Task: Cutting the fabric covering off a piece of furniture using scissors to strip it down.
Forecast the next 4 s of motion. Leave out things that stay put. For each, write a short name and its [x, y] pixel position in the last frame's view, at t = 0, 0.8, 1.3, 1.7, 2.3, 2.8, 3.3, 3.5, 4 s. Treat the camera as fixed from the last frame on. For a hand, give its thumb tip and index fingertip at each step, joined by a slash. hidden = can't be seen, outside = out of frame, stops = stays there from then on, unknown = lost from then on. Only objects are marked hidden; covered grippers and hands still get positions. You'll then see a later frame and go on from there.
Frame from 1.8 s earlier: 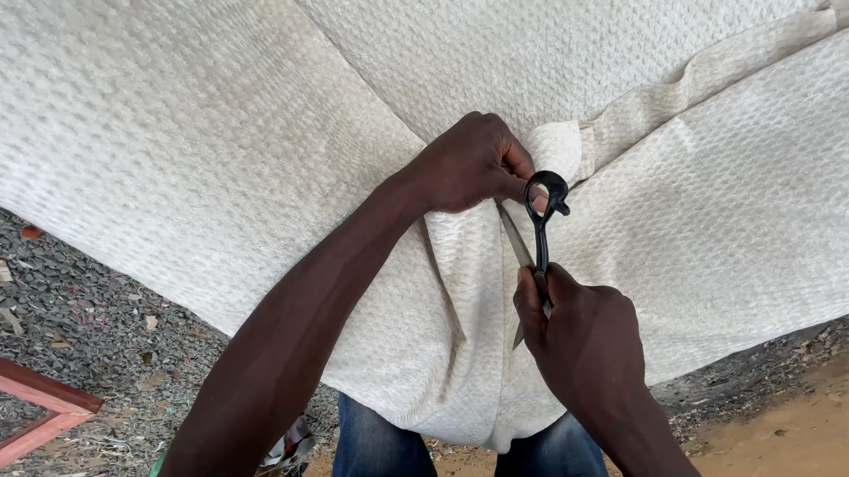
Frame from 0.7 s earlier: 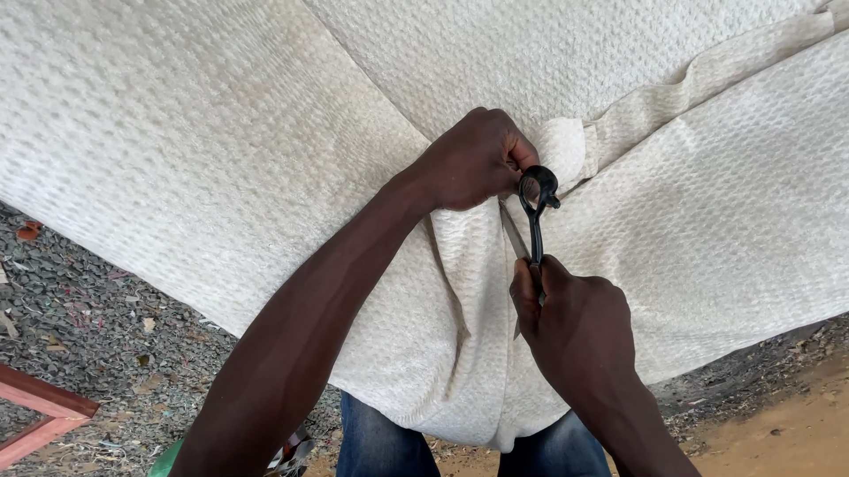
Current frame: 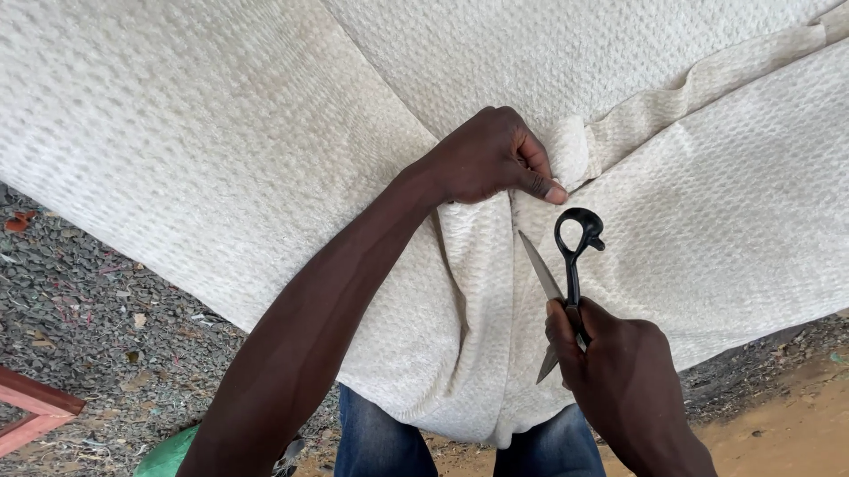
black-handled scissors: [566, 297] [578, 103] stops
cream textured fabric cover: [462, 232] [489, 252] [528, 334] [460, 289] [438, 308] [452, 287] [414, 285] [408, 275] [422, 283]
left hand: [565, 205]/[551, 199] [548, 263]/[525, 244] [566, 389]/[544, 325] [568, 389]/[541, 373] [516, 433]/[468, 413] [533, 355]/[548, 353] [515, 376]/[512, 390] [515, 371]/[468, 362] [539, 347]/[539, 299]
right hand: [552, 313]/[564, 336] [622, 124]/[636, 68] [551, 359]/[547, 320] [587, 400]/[624, 386] [610, 433]/[626, 400] [586, 368]/[581, 355] [603, 397]/[622, 398] [597, 372]/[650, 368] [564, 350]/[536, 314]

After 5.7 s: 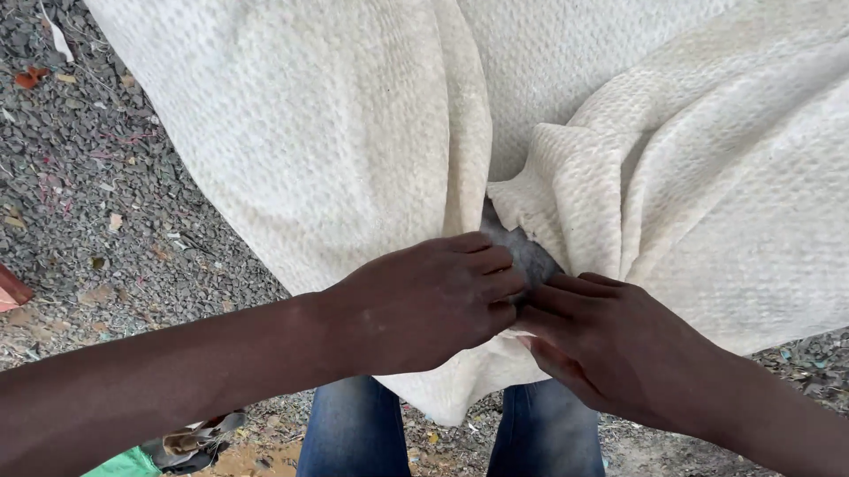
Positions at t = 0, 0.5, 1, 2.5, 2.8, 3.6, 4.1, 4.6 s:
cream textured fabric cover: [438, 186] [416, 191] [414, 176] [425, 170] [426, 172] [430, 179] [430, 186] [416, 196]
left hand: [489, 318]/[483, 315] [470, 355]/[442, 335] [454, 331]/[440, 316] [447, 294]/[451, 285] [484, 342]/[461, 322] [446, 306]/[472, 289] [460, 346]/[432, 332] [391, 332]/[349, 328]
right hand: [524, 342]/[511, 335] [556, 377]/[613, 376] [619, 348]/[618, 326] [520, 325]/[512, 305] [491, 342]/[523, 348] [545, 331]/[526, 297] [489, 356]/[513, 365] [502, 354]/[534, 352]

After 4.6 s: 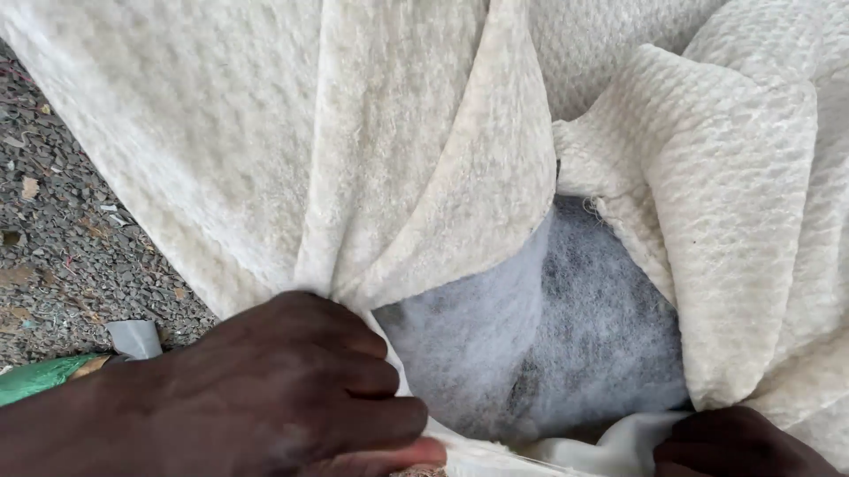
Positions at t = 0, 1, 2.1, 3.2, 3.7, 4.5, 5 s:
cream textured fabric cover: [444, 186] [560, 215] [560, 215] [592, 235] [553, 256] [563, 269] [532, 289]
left hand: [432, 465]/[344, 440] outside outside [541, 437]/[541, 392] [505, 453]/[492, 458] outside outside
right hand: [581, 449]/[633, 447] outside outside outside outside outside outside

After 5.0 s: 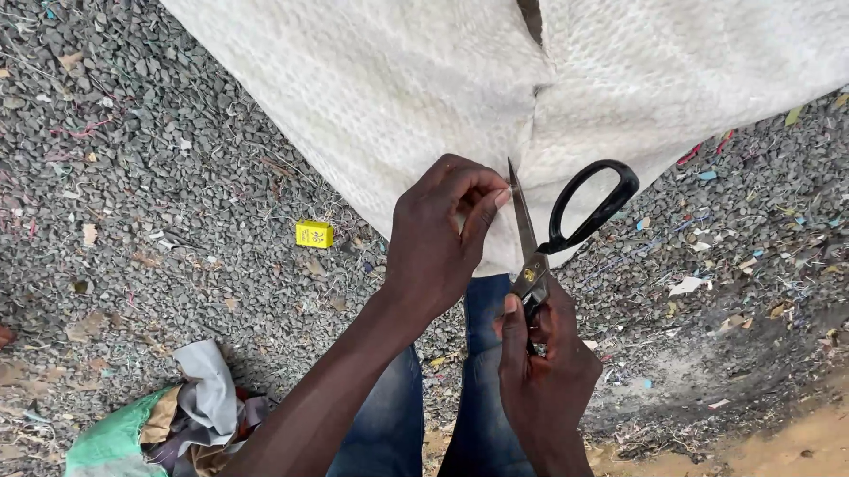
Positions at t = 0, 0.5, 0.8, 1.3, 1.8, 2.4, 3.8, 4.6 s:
black-handled scissors: [532, 274] [521, 300] [517, 310] [538, 311] [528, 296] [523, 323] [543, 333] [539, 328]
cream textured fabric cover: [511, 93] [500, 90] [499, 95] [503, 91] [497, 96] [488, 94] [473, 112] [461, 131]
left hand: [503, 189]/[507, 189] [483, 199]/[484, 204] [473, 204]/[480, 208] [465, 207]/[471, 213] [456, 210]/[462, 217] [433, 226]/[440, 230] [451, 289]/[445, 282] [459, 278]/[459, 278]
right hand: [514, 299]/[540, 263] [504, 328]/[524, 291] [499, 339]/[516, 307] [518, 340]/[538, 309] [516, 329]/[534, 294] [516, 359]/[532, 325] [541, 373]/[556, 327] [545, 367]/[550, 328]

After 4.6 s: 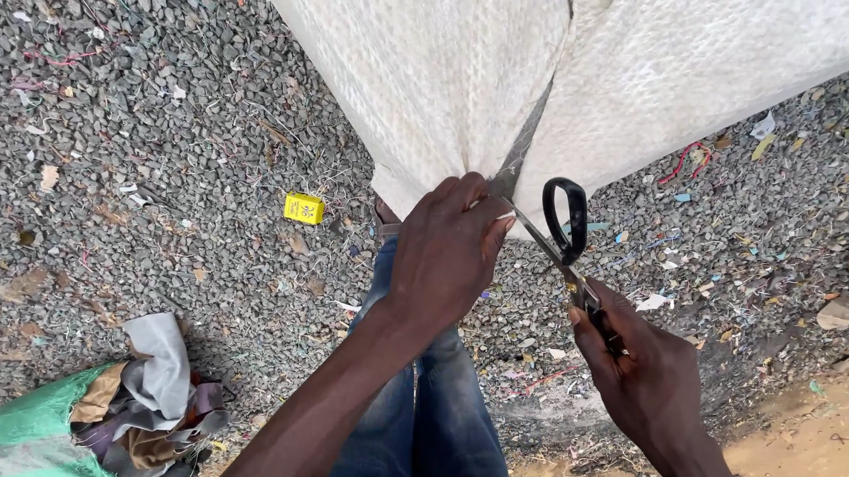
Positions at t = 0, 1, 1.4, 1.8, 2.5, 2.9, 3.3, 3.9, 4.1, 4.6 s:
black-handled scissors: [573, 282] [546, 288] [546, 293] [548, 296] [542, 313] [530, 324] [508, 343] [485, 303] [488, 324] [477, 350]
cream textured fabric cover: [511, 86] [498, 131] [483, 140] [483, 144] [487, 137] [465, 175] [446, 199] [436, 184] [436, 189] [426, 181]
left hand: [508, 218]/[505, 221] [498, 248]/[507, 244] [491, 258]/[503, 256] [490, 259]/[498, 263] [480, 257]/[483, 245] [481, 264]/[485, 265] [456, 282]/[466, 274] [449, 272]/[456, 264] [444, 274]/[452, 266] [424, 275]/[446, 256]
right hand: [577, 320]/[581, 285] [545, 321]/[554, 287] [546, 328]/[557, 293] [550, 334]/[560, 296] [536, 348]/[548, 313] [525, 354]/[535, 323] [498, 369]/[511, 339] [478, 326]/[492, 304] [479, 347]/[491, 323] [470, 371]/[480, 349]

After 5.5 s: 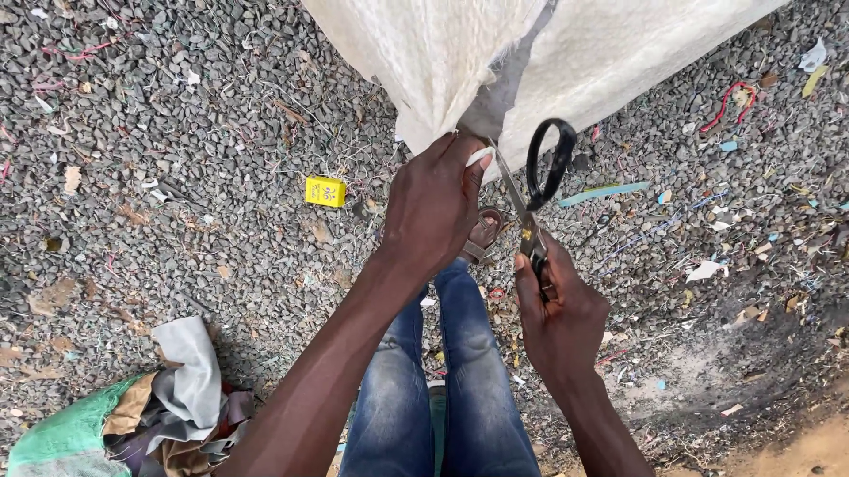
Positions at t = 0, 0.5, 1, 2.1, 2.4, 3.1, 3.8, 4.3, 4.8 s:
black-handled scissors: [528, 232] [520, 281] [524, 246] [524, 249] [522, 257] [517, 271] [522, 269] [524, 272] [521, 256]
cream textured fabric cover: [464, 60] [451, 46] [448, 55] [452, 47] [454, 38] [448, 48] [443, 63] [439, 64] [449, 68]
left hand: [486, 156]/[485, 156] [458, 171]/[468, 164] [461, 188]/[475, 175] [457, 197]/[471, 178] [456, 200]/[470, 179] [447, 201]/[461, 189] [446, 188]/[452, 195] [445, 196]/[455, 197] [446, 208]/[461, 187]
right hand: [522, 262]/[532, 233] [515, 305]/[527, 277] [516, 274]/[526, 250] [521, 283]/[533, 251] [518, 291]/[531, 256] [513, 302]/[523, 272] [518, 296]/[525, 267] [523, 310]/[537, 274] [518, 291]/[529, 256]

